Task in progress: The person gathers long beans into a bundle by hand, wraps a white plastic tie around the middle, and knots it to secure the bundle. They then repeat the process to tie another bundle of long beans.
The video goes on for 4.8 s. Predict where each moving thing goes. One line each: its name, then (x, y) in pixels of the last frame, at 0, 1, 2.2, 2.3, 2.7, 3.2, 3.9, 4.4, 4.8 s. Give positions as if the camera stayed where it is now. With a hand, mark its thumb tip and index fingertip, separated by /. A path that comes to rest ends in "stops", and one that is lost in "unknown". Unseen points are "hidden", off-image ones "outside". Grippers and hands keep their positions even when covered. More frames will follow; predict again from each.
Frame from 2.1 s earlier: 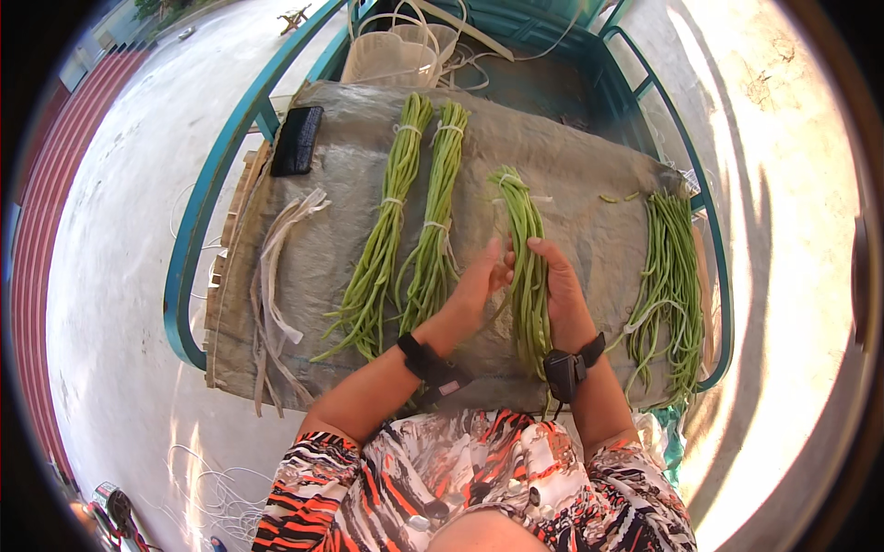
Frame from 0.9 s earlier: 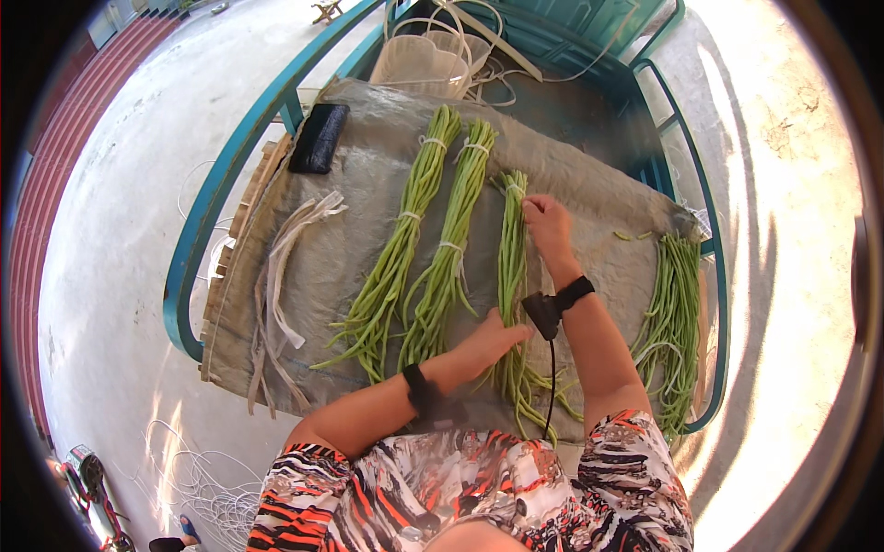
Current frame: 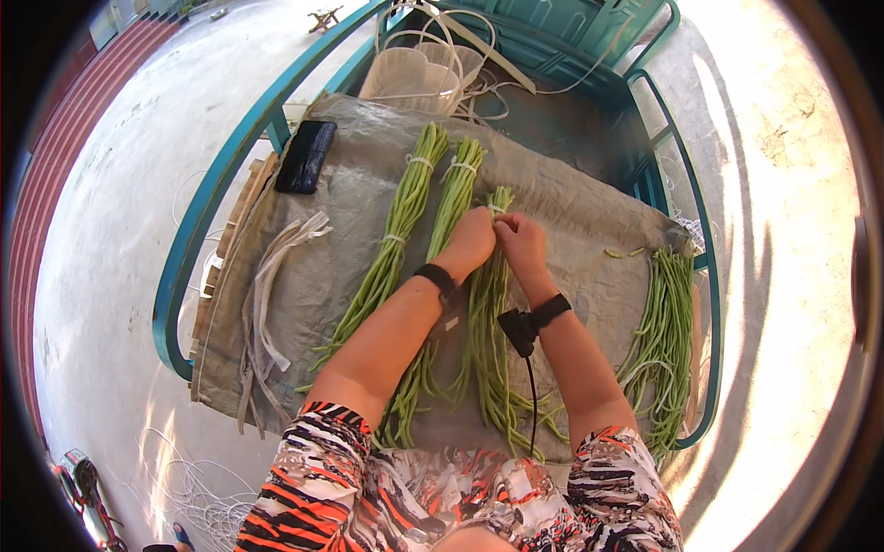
bundle of long green beans: (489, 283) (484, 287) (486, 292) (485, 292) (491, 292) (483, 297) (492, 304) (488, 303) (483, 302)
short broken bean piece: hidden hidden (481, 287) (503, 293) (617, 265) stops
left hand: (486, 225)/(482, 222) (480, 224)/(500, 202) (488, 217)/(491, 213) (485, 218)/(491, 210) (486, 276)/(471, 238) (473, 300)/(461, 293) (485, 267)/(507, 293) (489, 283)/(500, 301) (498, 301)/(498, 313)
right hand: (497, 221)/(497, 218) (497, 229)/(498, 239) (497, 257)/(493, 272) (508, 270)/(504, 286) (596, 279)/(576, 285) (459, 344)/(489, 329) (491, 323)/(490, 306) (480, 347)/(502, 317) (515, 370)/(524, 350)

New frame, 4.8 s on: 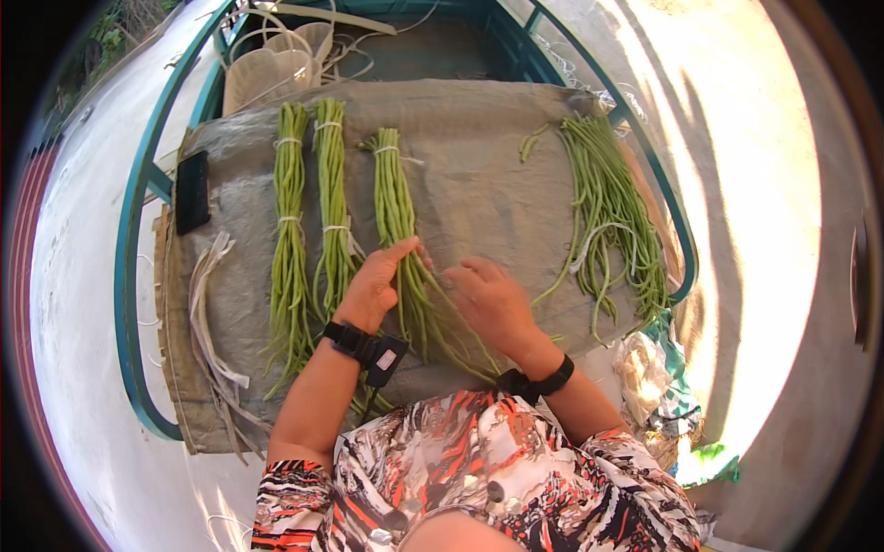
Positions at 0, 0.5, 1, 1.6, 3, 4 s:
bundle of long green beans: (401, 240) (393, 244) (406, 240) (412, 236) (416, 234) (423, 240)
white plastic tie: (601, 228) (602, 227) (564, 204) (410, 170) (412, 209) (366, 214)
left hand: (413, 233)/(420, 244) (409, 241)/(414, 242) (381, 219)/(418, 229) (394, 220)/(419, 229) (399, 213)/(427, 214) (422, 226)/(431, 219)
right hand: (458, 292)/(458, 268) (586, 244)/(591, 253) (573, 196)/(567, 202) (475, 165)/(473, 185) (450, 166)/(446, 175) (360, 185)/(361, 195)

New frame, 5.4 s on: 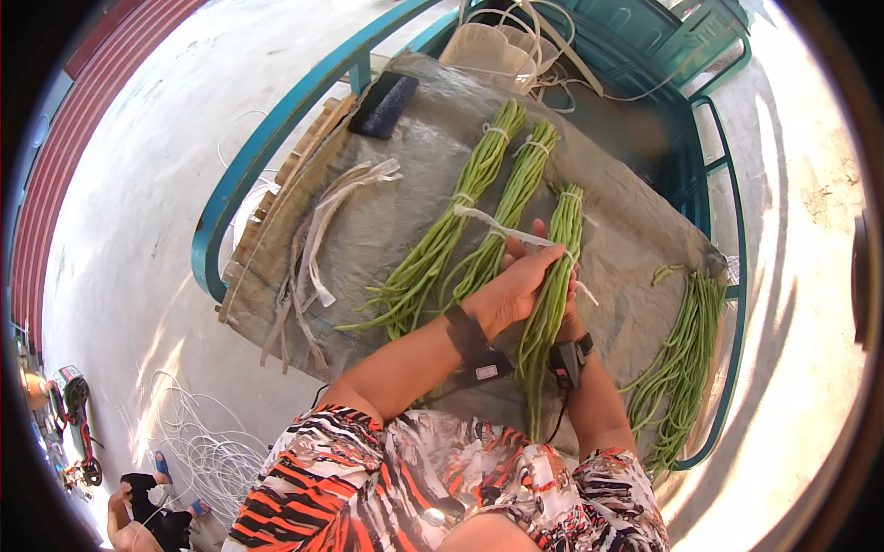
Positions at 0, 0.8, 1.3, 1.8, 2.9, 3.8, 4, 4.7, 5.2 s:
bundle of long green beans: (558, 273) (552, 276) (548, 274) (536, 278) stops
white plastic tie: (544, 244) (559, 254) (555, 256) (545, 269) (545, 285) (543, 268) stops
left hand: (561, 241)/(575, 261) (557, 241)/(575, 265) (553, 240)/(570, 265) (539, 251)/(547, 274) (537, 284)/(545, 276) (543, 256)/(530, 260) (544, 253)/(529, 258) (536, 275)/(544, 270) (530, 276)/(540, 272)
right hand: (558, 246)/(532, 239) (542, 264)/(531, 254) (528, 276)/(526, 265) (575, 282)/(569, 278) (568, 271)/(558, 281) (550, 278)/(549, 271) (543, 279)/(546, 270) (545, 281)/(551, 279) (545, 281)/(551, 281)

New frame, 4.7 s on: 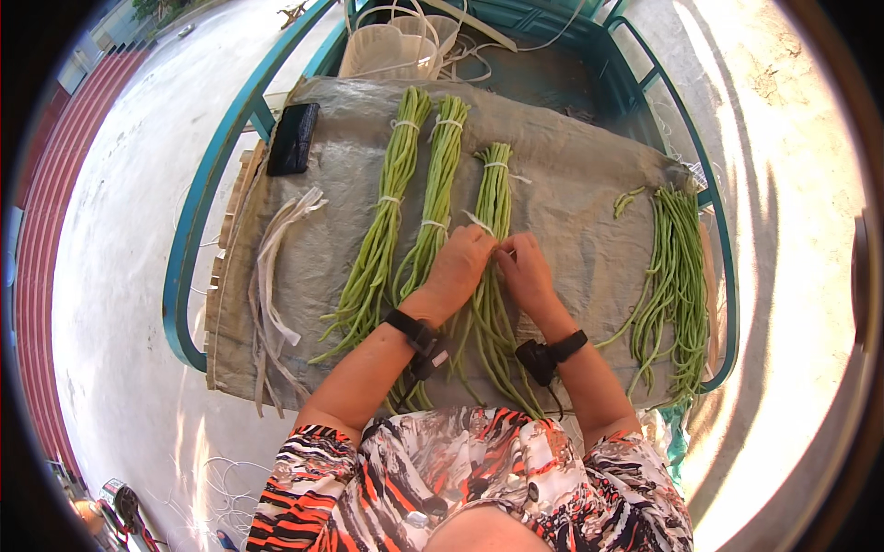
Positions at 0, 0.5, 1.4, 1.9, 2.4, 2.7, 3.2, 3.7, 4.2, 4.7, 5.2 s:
bundle of long green beans: (492, 251) (492, 252) (495, 252) (492, 254) (492, 254) (491, 254) (493, 257) (492, 256) (510, 247) (484, 234) (494, 228)
white plastic tie: (493, 241) (493, 244) (499, 246) (492, 251) (495, 249) (493, 251) (496, 254) (495, 256) (499, 235) (476, 224) (490, 215)
left hand: (488, 248)/(493, 241) (481, 252)/(490, 245) (489, 248)/(494, 240) (485, 249)/(482, 240) (485, 251)/(486, 248) (486, 249)/(481, 244) (484, 258)/(475, 248) (484, 268)/(476, 255) (497, 264)/(484, 247) (502, 290)/(503, 275) (508, 281)/(507, 265)
right hand: (500, 251)/(506, 247) (500, 251)/(507, 249) (504, 253)/(507, 240) (502, 247)/(504, 243) (498, 248)/(497, 250) (496, 251)/(496, 252) (515, 254)/(512, 245) (506, 231)/(515, 234) (504, 221)/(505, 220) (482, 200)/(478, 207) (513, 196)/(471, 203)

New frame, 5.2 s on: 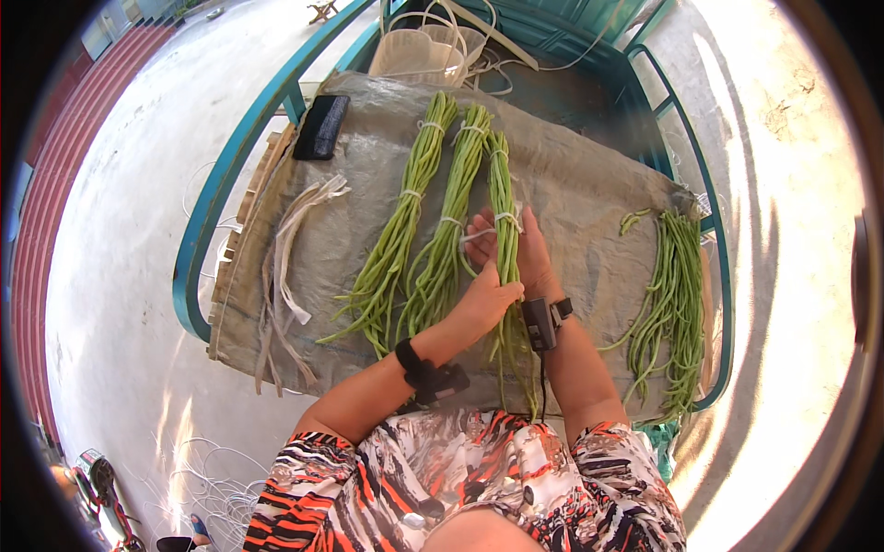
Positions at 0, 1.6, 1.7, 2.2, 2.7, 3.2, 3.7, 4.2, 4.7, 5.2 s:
left hand: (517, 282)/(516, 268) (493, 295)/(476, 260) (492, 296)/(475, 260) (502, 298)/(485, 256) (487, 306)/(485, 273) (479, 309)/(506, 279) (462, 309)/(486, 280) (489, 287)/(493, 265) (494, 238)/(492, 202) (497, 243)/(501, 213)
right hand: (527, 204)/(487, 206) (496, 193)/(508, 201) (495, 192)/(505, 201) (501, 334)/(515, 325) (502, 336)/(516, 313) (498, 330)/(514, 313) (496, 355)/(498, 333) (537, 309)/(531, 291) (517, 234)/(520, 209) (512, 237)/(513, 217)

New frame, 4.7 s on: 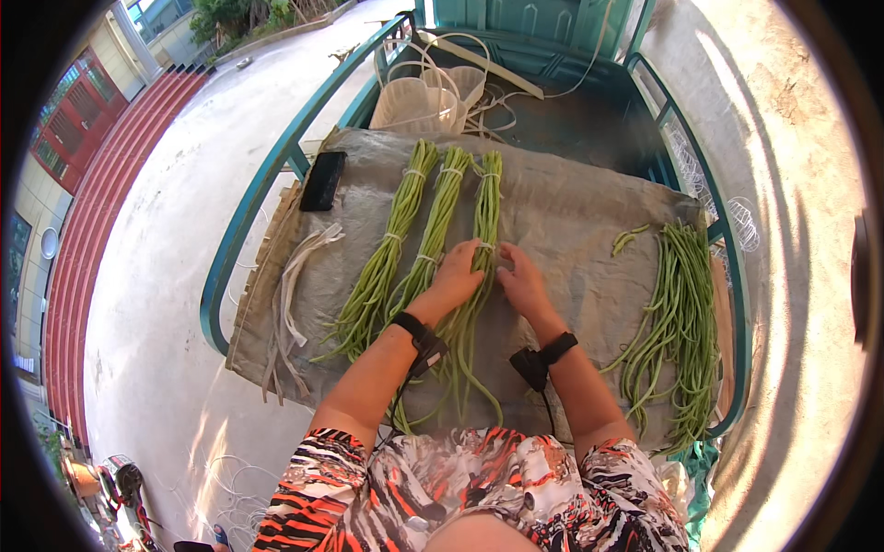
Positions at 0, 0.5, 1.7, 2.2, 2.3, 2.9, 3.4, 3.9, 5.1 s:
pair of loose long beans: hidden hidden (624, 357) (639, 343) (637, 343) (571, 334) (547, 344) (564, 380) (551, 370)
left hand: (480, 270)/(477, 236) (482, 275)/(485, 246) (524, 288)/(532, 284) (525, 289)/(532, 286) (523, 289)/(530, 286) (523, 277)/(534, 280) (515, 267)/(531, 279) (513, 267)/(516, 283) (511, 266)/(528, 272)
right hand: (502, 265)/(505, 240) (497, 268)/(498, 248) (640, 298)/(648, 284) (655, 290)/(665, 290) (651, 294)/(660, 294) (559, 326)/(567, 321) (539, 340)/(545, 335) (585, 404)/(596, 399) (646, 296)/(655, 293)

